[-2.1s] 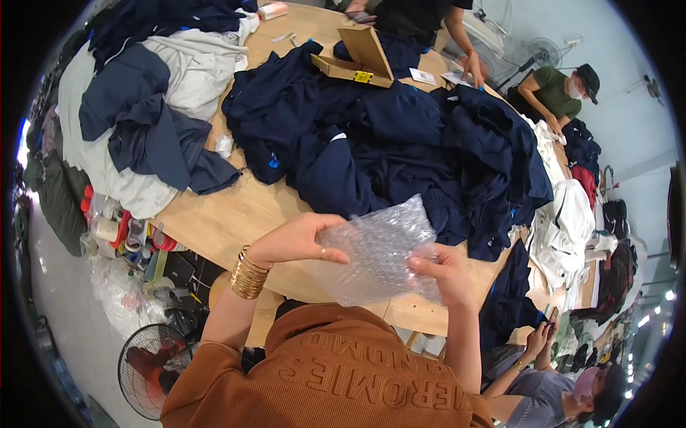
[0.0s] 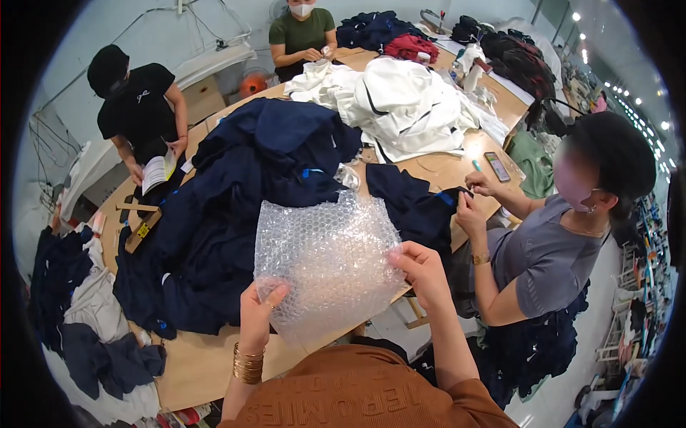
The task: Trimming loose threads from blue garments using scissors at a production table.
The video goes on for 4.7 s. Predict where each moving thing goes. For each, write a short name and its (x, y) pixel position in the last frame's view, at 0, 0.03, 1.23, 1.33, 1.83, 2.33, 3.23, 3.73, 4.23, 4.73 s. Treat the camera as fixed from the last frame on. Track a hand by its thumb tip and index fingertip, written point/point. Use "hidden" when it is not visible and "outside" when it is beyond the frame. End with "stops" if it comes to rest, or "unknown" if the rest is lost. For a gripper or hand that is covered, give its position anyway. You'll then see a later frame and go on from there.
clear bubble wrap bag: (325, 265) (328, 264) (356, 297) (352, 299) (310, 303) (267, 324) (256, 326) (240, 356) (213, 380) (187, 377)
left hand: (285, 288)/(285, 284) (287, 288)/(287, 282) (327, 315)/(326, 309) (324, 316)/(322, 310) (293, 330)/(292, 325) (253, 344)/(247, 342) (241, 348)/(237, 345) (241, 372)/(226, 336) (203, 382)/(195, 371) (164, 383)/(166, 379)
right hand: (395, 253)/(391, 256) (395, 253)/(392, 255) (346, 310)/(349, 302) (344, 312)/(347, 306) (311, 327)/(315, 322) (267, 348)/(270, 340) (249, 351)/(253, 345) (208, 352)/(205, 349) (194, 383)/(179, 358) (169, 348)/(163, 340)

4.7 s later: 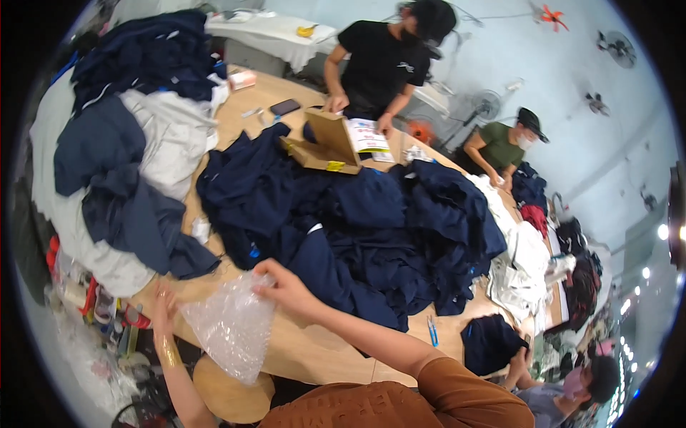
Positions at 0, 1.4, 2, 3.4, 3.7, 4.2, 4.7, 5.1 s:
clear bubble wrap bag: (234, 323) (196, 256) stops
blue thread snips: (432, 332) (432, 332) (427, 326) (417, 350) (421, 345) (460, 332) (421, 369) (499, 309)
navy garment with light blue stripe: (370, 273) (370, 273) (370, 273) (370, 273) (375, 293) (381, 335) (381, 357) (399, 281)
left hand: (169, 284)/(170, 278) (201, 299)/(206, 302) (351, 293)/(349, 295) (404, 253)/(404, 261) (420, 284)/(411, 285) (391, 384)/(391, 344) (436, 393)/(401, 333) (343, 201)/(329, 173)
right hand: (257, 288)/(256, 273) (321, 342)/(316, 337) (421, 337)/(429, 328) (411, 353)/(419, 345) (419, 347)/(420, 343) (454, 327)/(451, 322) (407, 384)/(396, 376) (478, 311)/(476, 308)

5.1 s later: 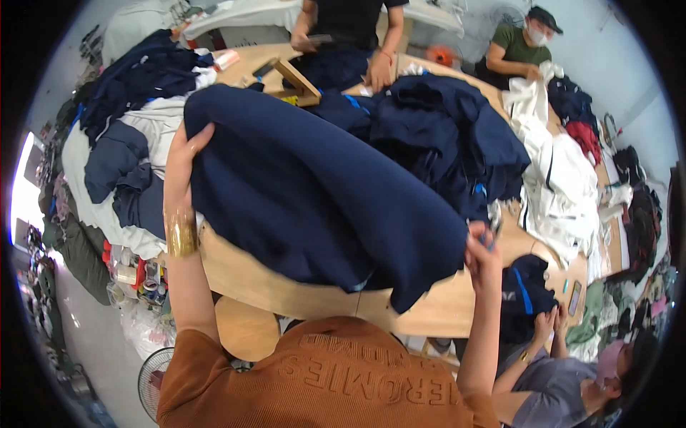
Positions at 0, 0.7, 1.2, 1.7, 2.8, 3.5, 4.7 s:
blue thread snips: (493, 235) (432, 246) (381, 226) (372, 235) (404, 252) (394, 239) (383, 229)
navy garment with light blue stripe: (327, 198) (321, 208) (325, 203) (324, 208) (332, 216) (339, 207) (335, 206)
left hand: (214, 132)/(215, 114) (377, 233)/(380, 227) (358, 226)/(362, 216) (357, 230)/(358, 225) (326, 219)/(336, 203) (340, 232)/(337, 232) (343, 242)/(341, 236)
right hand: (465, 237)/(464, 233) (416, 249)/(413, 246) (362, 227)/(367, 217) (354, 241)/(355, 222) (362, 247)/(372, 239) (356, 236)/(362, 208) (347, 230)/(354, 222)

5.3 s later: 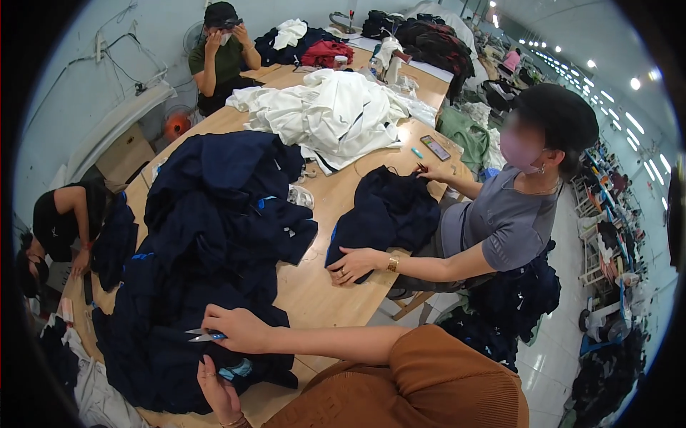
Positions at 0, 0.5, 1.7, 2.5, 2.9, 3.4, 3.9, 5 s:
blue thread snips: (206, 336) (246, 340) (247, 334) (248, 325) (249, 332) (246, 323) (256, 342) (239, 340)
navy garment with light blue stripe: (204, 337) (199, 342) (180, 371) (182, 367) stops
left hand: (205, 357)/(211, 350) (202, 364)/(205, 359) (218, 353)/(205, 336) (224, 345)/(203, 325) (221, 349)/(200, 330) (228, 349)/(202, 333) (223, 348)/(201, 331) (218, 352)/(210, 338)
right hand: (216, 343)/(211, 334) (251, 337)/(243, 332) (237, 347)/(227, 340) (241, 337)/(231, 327) (246, 348)/(226, 339) (240, 342)/(229, 337) (253, 343)/(224, 339) (241, 350)/(245, 336)

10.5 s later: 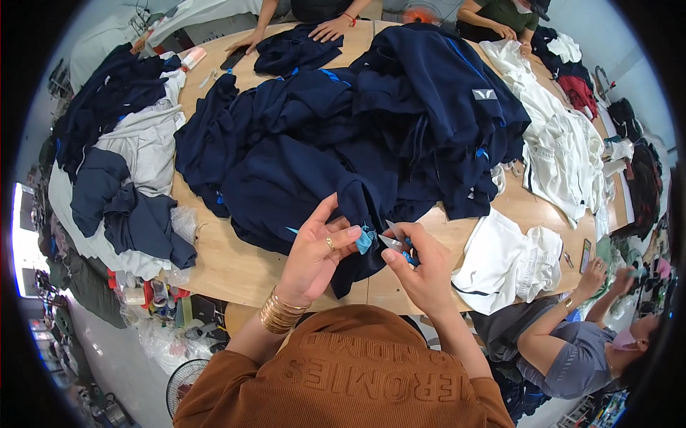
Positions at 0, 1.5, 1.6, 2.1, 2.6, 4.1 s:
blue thread snips: (399, 245) (388, 236) (392, 229) (377, 226) (384, 221) (416, 312)
navy garment with light blue stripe: (305, 201) (297, 201) (294, 199) (275, 205) (277, 203) (303, 217)
left hand: (354, 230)/(349, 192) (362, 258)/(363, 219) (358, 262)/(358, 222) (339, 276)/(336, 228) (347, 262)/(351, 255) (341, 263)/(337, 261)
right hand: (377, 252)/(394, 233) (369, 246)/(377, 238) (364, 247)/(377, 245) (356, 246)/(362, 251) (361, 242)/(368, 247) (388, 270)/(396, 276)

